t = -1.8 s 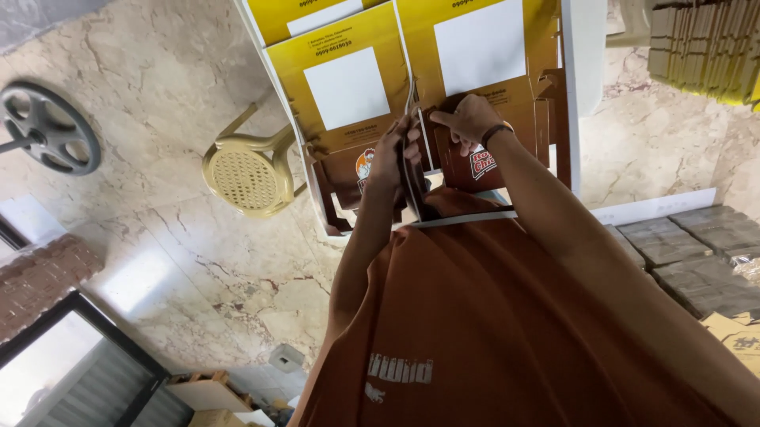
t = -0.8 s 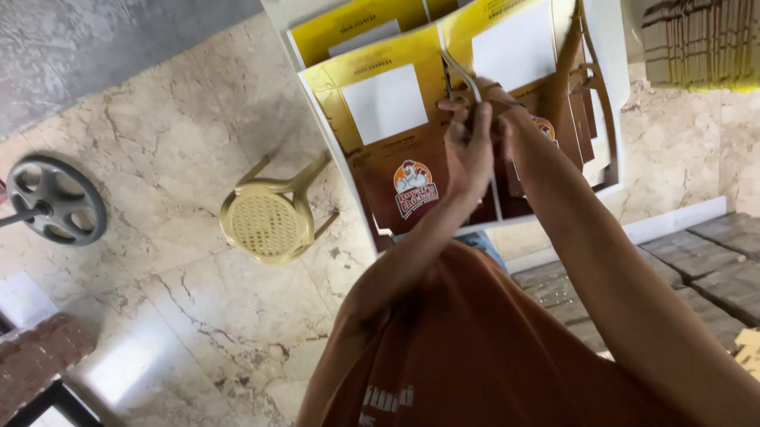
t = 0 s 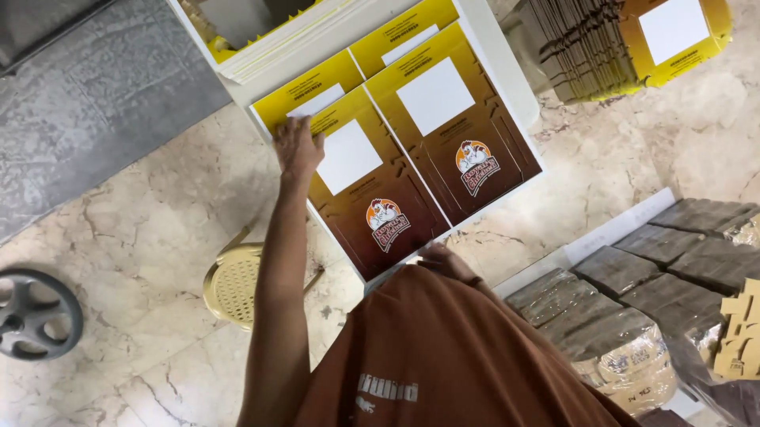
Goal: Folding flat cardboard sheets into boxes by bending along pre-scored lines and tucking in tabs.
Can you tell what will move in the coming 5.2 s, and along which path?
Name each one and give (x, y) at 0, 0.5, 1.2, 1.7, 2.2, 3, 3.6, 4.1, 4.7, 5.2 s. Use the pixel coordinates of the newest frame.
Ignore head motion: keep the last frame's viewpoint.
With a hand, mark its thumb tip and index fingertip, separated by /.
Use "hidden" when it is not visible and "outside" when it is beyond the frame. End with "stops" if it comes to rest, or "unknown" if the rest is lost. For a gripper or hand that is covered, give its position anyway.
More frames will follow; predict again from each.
printed die-cut cardboard sheets with white border: (406, 154) (403, 190) (436, 208) (422, 181) (395, 140) (395, 137) (399, 136) (400, 133) (400, 137) (400, 145)
left hand: (320, 135)/(309, 119) (319, 228)/(304, 215) (441, 269)/(455, 270) (359, 277)/(336, 260) (339, 258)/(316, 241) (511, 157)/(483, 110) (506, 161)/(481, 112) (507, 171)/(489, 121) (491, 167)/(488, 123) (446, 185)/(479, 177)
right hand: (426, 242)/(420, 249) (461, 243)/(465, 247) (527, 258)/(521, 251) (535, 229)/(539, 231) (513, 154)/(514, 152) (511, 167)/(512, 169) (517, 164)/(523, 177) (520, 159)/(525, 178) (522, 164)/(533, 179) (476, 193)/(469, 203)

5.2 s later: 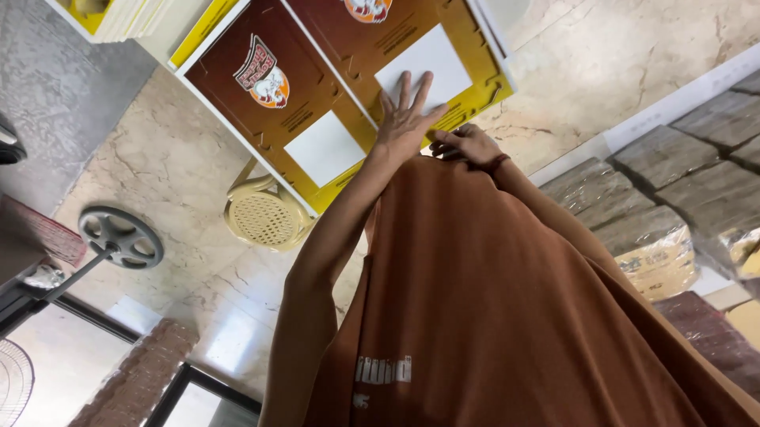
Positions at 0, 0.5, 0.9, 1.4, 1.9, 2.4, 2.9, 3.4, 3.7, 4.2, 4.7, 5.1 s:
printed die-cut cardboard sheets with white border: (342, 83) (338, 81) (342, 83) (349, 89) (344, 86) (350, 94) (338, 100) (344, 85) (359, 85) (368, 73) (330, 78) (311, 113)
brown and yellow box blanks: hidden hidden hidden hidden hidden hidden hidden hidden hidden (505, 26) (400, 51) (400, 55)
left hand: (405, 124)/(447, 106) (393, 125)/(447, 113) (395, 121)/(449, 110) (393, 123)/(447, 112) (384, 116)/(442, 111) (396, 125)/(445, 102) (411, 134)/(441, 90) (451, 145)/(456, 102) (491, 116)/(481, 118) (484, 123)/(473, 108) (465, 134)/(453, 135) (441, 160)/(426, 170)
right hand: (437, 133)/(434, 142) (428, 138)/(426, 155) (423, 140)/(422, 156) (407, 154)/(406, 166) (395, 156)/(392, 158) (403, 149)/(401, 149) (393, 165)/(390, 176) (504, 85)/(500, 87) (569, 65)/(525, 69) (530, 54)/(480, 91) (456, 81)/(459, 86) (485, 60)/(484, 69)

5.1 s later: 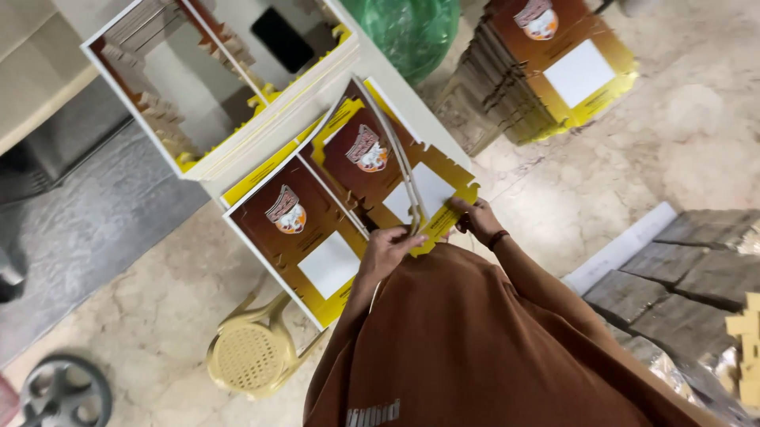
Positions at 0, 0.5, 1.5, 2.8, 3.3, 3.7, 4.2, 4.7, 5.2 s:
printed die-cut cardboard sheets with white border: (340, 206) (344, 199) (359, 198) (350, 210) (352, 216) (357, 220) (353, 213) stops
brown and yellow box blanks: (398, 178) (517, 133) (589, 26) (557, 109) hidden hidden hidden hidden hidden
left hand: (429, 237)/(419, 248) (450, 218)/(443, 210) (457, 218)/(456, 219) (316, 324)/(300, 316) (316, 318)/(295, 310) (450, 249)/(448, 236) (450, 237)/(447, 238) (443, 237)/(444, 235) (448, 243)/(445, 227)
right hand: (453, 195)/(454, 202) (590, 125)/(584, 138) (625, 69)/(625, 89) (414, 245)/(416, 247) (463, 209)/(471, 208) (461, 200)/(461, 206) (473, 213)/(462, 207) (465, 224)/(466, 213) (483, 206)/(466, 209)

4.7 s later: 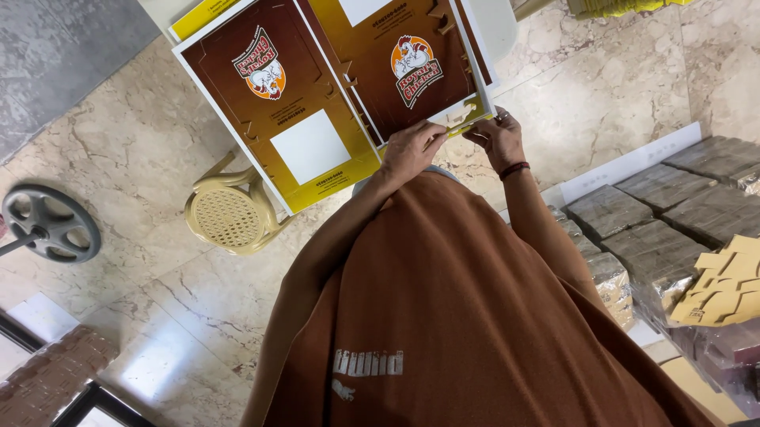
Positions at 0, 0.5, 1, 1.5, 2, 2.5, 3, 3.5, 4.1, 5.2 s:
printed die-cut cardboard sheets with white border: (336, 81) (335, 79) (336, 81) (344, 98) (335, 99) (354, 92) (353, 92) (343, 95) (336, 85) (344, 102)
left hand: (446, 135)/(448, 132) (450, 143)/(451, 122) (426, 148)/(430, 112) (367, 150)/(332, 103) (352, 151)/(332, 100) (373, 164)/(347, 110) (350, 157)/(345, 108) (365, 157)/(341, 109) (362, 158)/(345, 107) (309, 169)/(356, 162)
right hand: (475, 121)/(480, 106) (504, 102)/(481, 102) (490, 102)/(480, 102) (361, 165)/(358, 170) (360, 163)/(371, 171) (379, 160)/(383, 164) (380, 158)/(387, 155) (366, 167)/(369, 175) (371, 167)/(373, 167) (343, 180)/(342, 194)

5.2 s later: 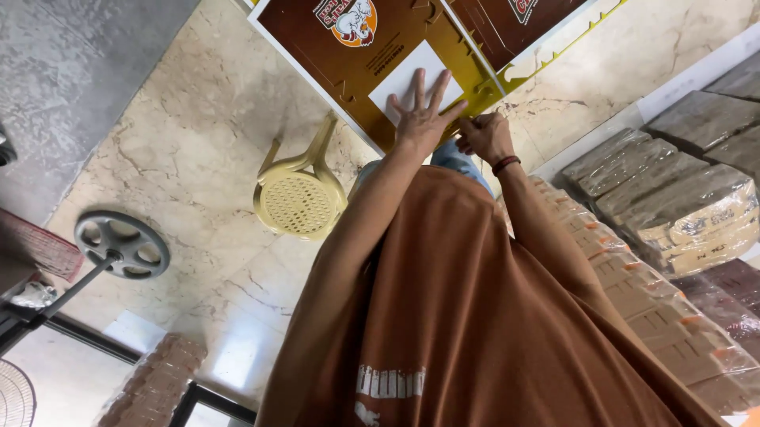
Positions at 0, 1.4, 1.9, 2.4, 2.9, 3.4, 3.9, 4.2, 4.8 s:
printed die-cut cardboard sheets with white border: (451, 26) (431, 66) (427, 66) (427, 56) (429, 36) outside outside outside outside
left hand: (414, 119)/(465, 100) (404, 132)/(452, 111) (419, 145)/(456, 107) (407, 128)/(457, 108) (420, 152)/(458, 106) (442, 130)/(441, 104) (547, 41)/(543, 32) (560, 43)/(555, 26) (563, 29)/(562, 18)
right hand: (458, 123)/(458, 140) (410, 170)/(407, 174) (419, 160)/(412, 171) (424, 149)/(412, 161) (423, 156)/(409, 174) (491, 124)/(484, 131) (574, 17)/(569, 24) outside/(592, 7) (588, 8)/(579, 8)

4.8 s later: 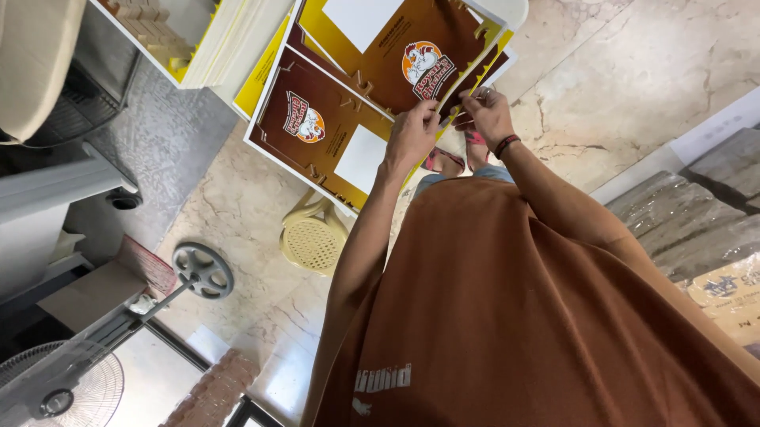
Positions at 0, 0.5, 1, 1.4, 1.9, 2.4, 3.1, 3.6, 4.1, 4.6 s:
printed die-cut cardboard sheets with white border: (356, 95) (349, 95) (342, 90) (354, 88) (350, 85) (348, 91) (355, 82) (367, 90) (356, 94) (362, 84)
left hand: (438, 116)/(440, 106) (372, 151)/(355, 128) (314, 184)/(284, 166) (320, 185)/(301, 159) (305, 184)/(293, 160) (305, 192)/(295, 163) (325, 187)/(315, 163) (328, 190)/(316, 167) (315, 193)/(307, 165) (297, 177)/(294, 160)
right hand: (461, 97)/(457, 97) (497, 31)/(493, 38) (439, 10)/outside outside outside outside outside outside outside outside

